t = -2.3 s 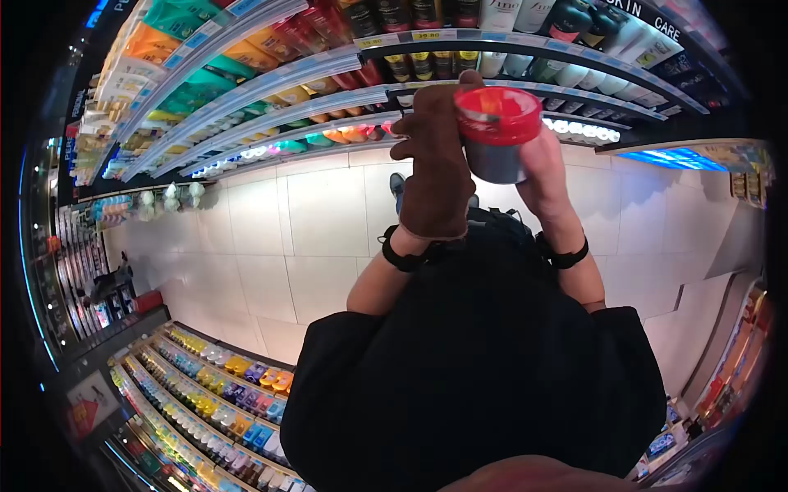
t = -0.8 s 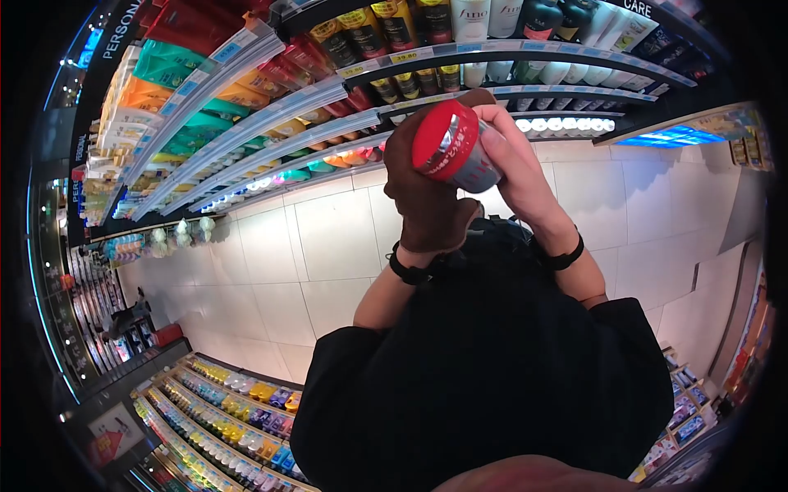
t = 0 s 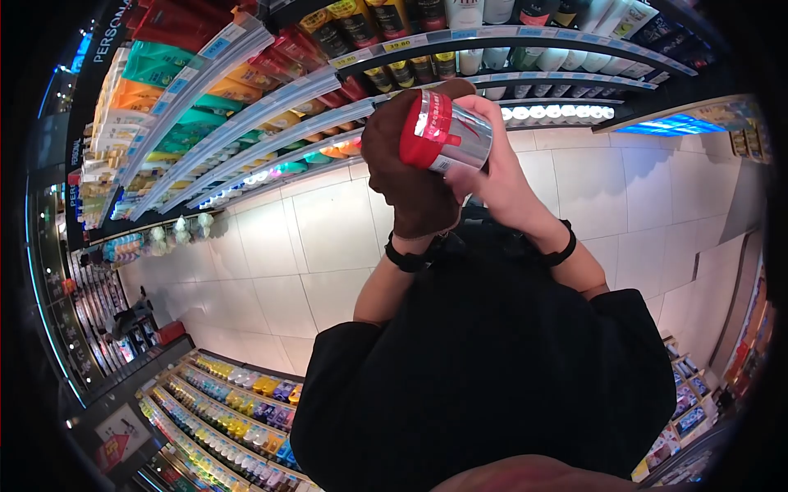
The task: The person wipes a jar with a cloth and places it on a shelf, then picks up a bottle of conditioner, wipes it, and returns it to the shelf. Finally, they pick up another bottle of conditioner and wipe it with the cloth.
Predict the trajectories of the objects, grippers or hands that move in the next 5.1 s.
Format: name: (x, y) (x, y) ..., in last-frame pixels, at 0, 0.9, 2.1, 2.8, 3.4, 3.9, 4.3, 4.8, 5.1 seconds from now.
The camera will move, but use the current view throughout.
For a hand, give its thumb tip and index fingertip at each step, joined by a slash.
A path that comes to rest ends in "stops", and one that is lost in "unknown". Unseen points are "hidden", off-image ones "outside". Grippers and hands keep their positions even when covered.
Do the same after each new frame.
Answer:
silver jar with red lid: (446, 134) (484, 113) (475, 126) (482, 139) (485, 131) (384, 125) (353, 134) (305, 95) outside
brown cloth: (406, 176) (426, 183) (415, 180) (422, 186) (411, 194) (361, 188) (299, 176) (269, 156) (250, 143)
left hand: (473, 141)/(425, 101) (470, 173)/(436, 97) (451, 162)/(431, 126) (452, 192)/(448, 178) (454, 194)/(421, 128) (427, 162)/(359, 107) (369, 179)/(335, 113) (311, 168)/(285, 108) (281, 167)/(265, 140)
right hand: (447, 167)/(457, 106) (470, 143)/(481, 96) (460, 157)/(470, 107) (468, 173)/(473, 115) (482, 197)/(492, 93) (375, 196)/(391, 99) (329, 172)/(262, 79) (260, 126)/(209, 59) (191, 11)/outside

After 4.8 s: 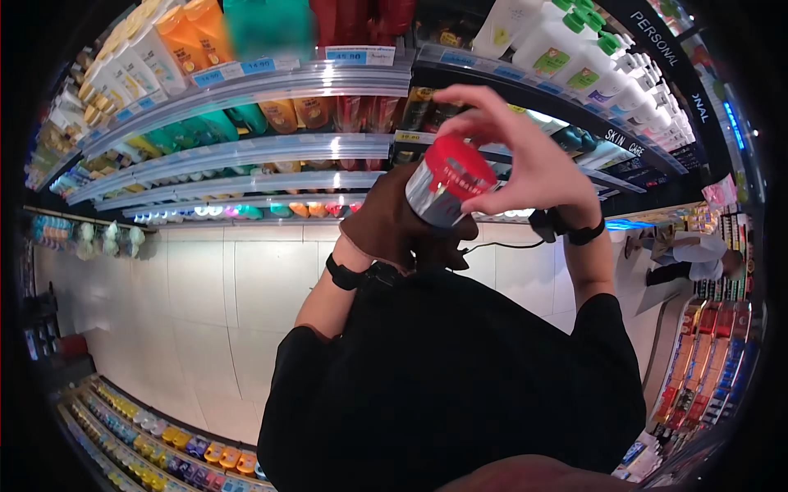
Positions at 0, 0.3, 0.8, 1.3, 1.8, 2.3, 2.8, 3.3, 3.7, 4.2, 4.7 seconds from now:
silver jar with red lid: (448, 181) (462, 14) (446, 16) (440, 31) (433, 28) (433, 27) (433, 27) hidden hidden hidden hidden
brown cloth: (396, 228) (375, 202) (336, 192) (337, 196) (358, 203) (370, 209) (435, 220) (556, 304) (585, 338) (590, 339) (618, 292)
left hand: (443, 255)/(456, 194) (411, 244)/(424, 215) (370, 222)/(379, 180) (373, 231)/(381, 204) (390, 237)/(403, 201) (389, 242)/(412, 204) (451, 249)/(453, 236) (554, 334)/(569, 320) (580, 361)/(598, 349) (586, 363)/(599, 351) (619, 312)/(625, 302)
right hand: (468, 211)/(443, 98) (461, 27)/outside (447, 25)/outside (455, 38)/(446, 16) (463, 29)/(458, 28) (453, 14)/outside (545, 332)/(552, 331) (591, 328)/(596, 323) (594, 343)/(596, 337) (606, 343)/(606, 337) (619, 304)/(619, 298)

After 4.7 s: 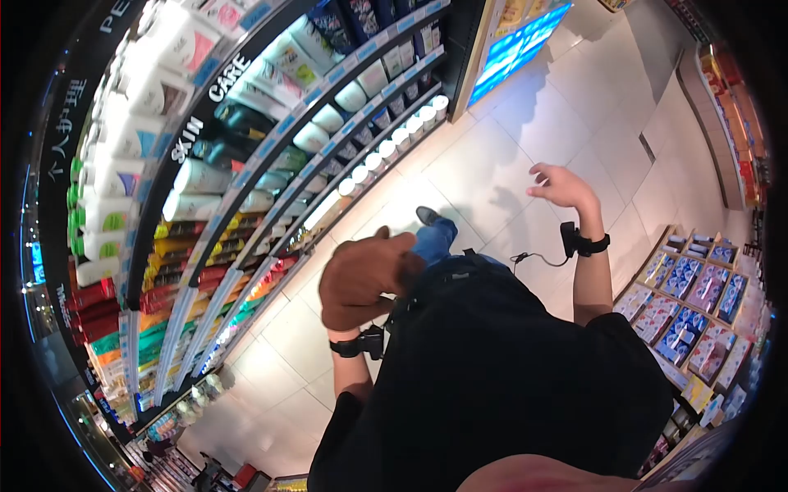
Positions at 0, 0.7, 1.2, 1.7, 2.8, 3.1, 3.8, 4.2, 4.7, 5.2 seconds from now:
brown cloth: (366, 278) (435, 211) (478, 199) (454, 188) (461, 189) (459, 193) (461, 198) (460, 205) (457, 217) (455, 218)
left hand: (415, 289)/(417, 266) (455, 227)/(441, 190) (491, 208)/(482, 180) (471, 176)/(459, 177) (474, 182)/(469, 179) (465, 182)/(461, 179) (477, 195)/(478, 190) (475, 202)/(476, 195) (473, 208)/(473, 200) (464, 200)/(466, 190)
right hand: (529, 189)/(534, 171) (522, 154)/(522, 140) (521, 147)/(515, 134) (436, 161)/(426, 161) (438, 147)/(437, 149) (430, 150)/(430, 152) (441, 131)/(436, 131) (438, 95)/(425, 79) (425, 77)/(420, 68) (421, 77)/(410, 61)

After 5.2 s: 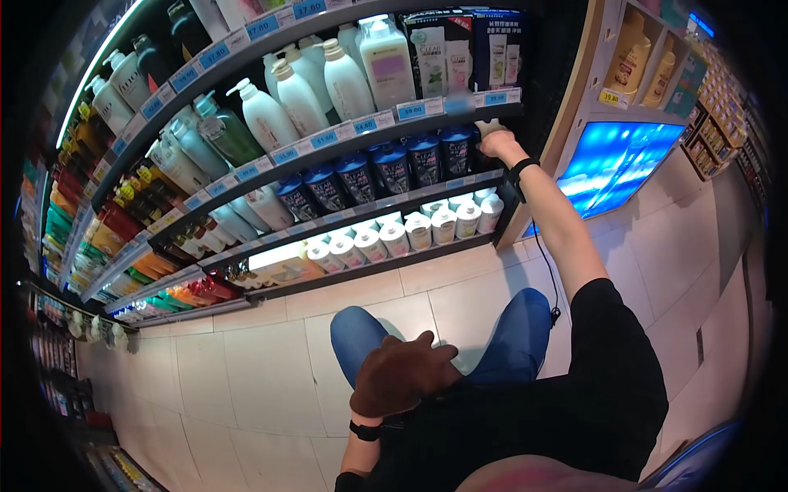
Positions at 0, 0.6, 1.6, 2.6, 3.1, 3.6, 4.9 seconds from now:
brown cloth: (404, 374) (396, 369) (374, 357) (318, 341) (317, 306) (312, 270) (366, 279)
white Super Mild conditioner bottle with beige pump: (348, 84) (348, 84) (348, 84) (340, 89) (335, 102) (361, 161) (365, 204)
left hand: (440, 351)/(453, 333) (427, 365)/(445, 343) (401, 347)/(421, 326) (345, 348)/(354, 333) (344, 317)/(348, 293) (347, 268)/(344, 246) (380, 256)/(365, 239)
right hand: (478, 145)/(473, 119) (475, 145)/(483, 137) (348, 102)/(331, 60) (328, 98)/(325, 61) (329, 119)/(321, 96) (362, 144)/(397, 105) (358, 194)/(364, 170)

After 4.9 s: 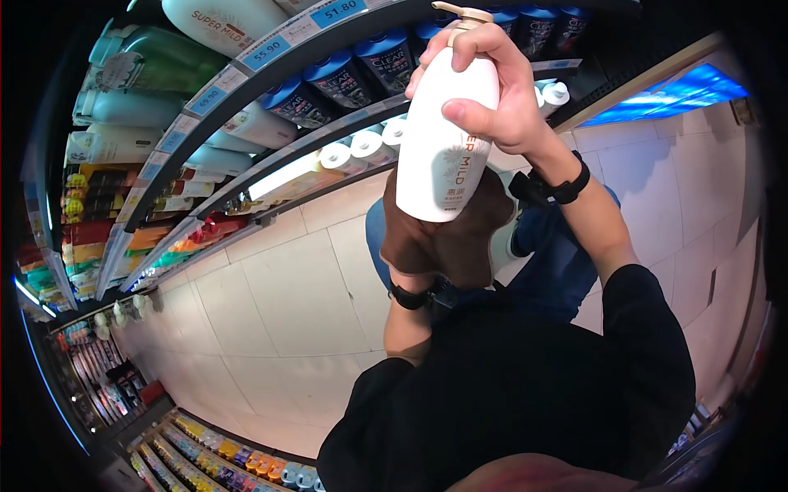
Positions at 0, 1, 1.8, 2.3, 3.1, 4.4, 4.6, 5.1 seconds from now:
brown cloth: (441, 236) (363, 250) (391, 247) (396, 231) (404, 234) (342, 242) (352, 229) (415, 231)
white Super Mild conditioner bottle with beige pump: (448, 129) (400, 151) (411, 157) (410, 131) (400, 126) (368, 195) (379, 183) (407, 124)
left hand: (462, 200)/(428, 166) (419, 190)/(366, 159) (439, 204)/(383, 166) (440, 193)/(362, 163) (460, 212)/(390, 183) (381, 165)/(365, 142) (396, 152)/(365, 115) (436, 209)/(424, 183)
right hand: (441, 116)/(446, 67) (394, 118)/(419, 70) (395, 183)/(409, 140) (394, 100)/(405, 65) (383, 136)/(388, 68) (376, 262)/(342, 168) (364, 212)/(348, 150) (399, 116)/(382, 76)

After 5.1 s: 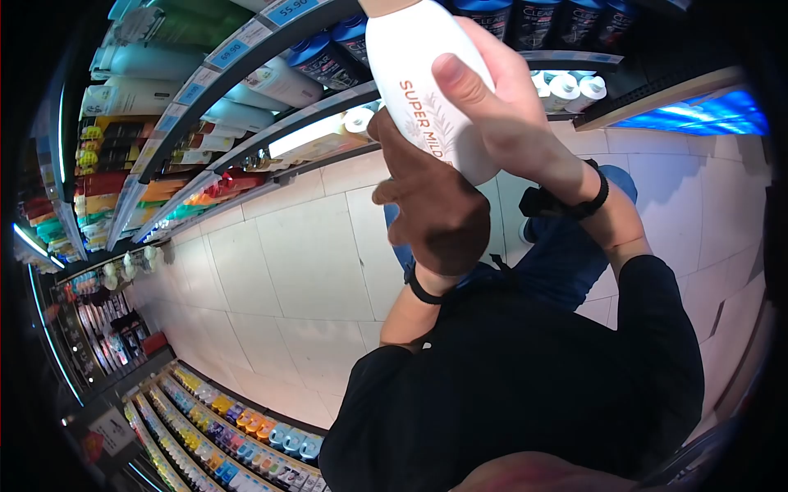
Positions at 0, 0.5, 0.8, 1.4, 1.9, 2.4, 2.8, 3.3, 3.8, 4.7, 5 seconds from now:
brown cloth: (431, 203) (417, 203) (381, 196) (379, 176) (450, 206) (422, 187) (377, 172) (367, 167) (425, 195) (412, 195) (361, 181)
white Super Mild conditioner bottle with beige pump: (431, 86) (425, 96) (396, 127) (413, 122) (466, 69) (421, 65) (399, 97) (404, 124) (443, 68) (389, 97) (376, 119)
left hand: (456, 183)/(446, 154) (490, 185)/(460, 140) (464, 133)/(417, 91) (415, 81)/(375, 73) (504, 193)/(486, 139) (489, 164)/(437, 107) (480, 126)/(360, 55) (465, 111)/(412, 39) (507, 168)/(393, 77) (466, 117)/(340, 79) (415, 107)/(326, 78)
right hand: (421, 72)/(409, 36) (434, 116)/(392, 41) (391, 182)/(378, 83) (390, 107)/(381, 80) outside (423, 58)/(409, 42) (405, 133)/(396, 48) (403, 115)/(385, 95) outside/(418, 11) (401, 93)/(379, 23) (373, 147)/(362, 57)

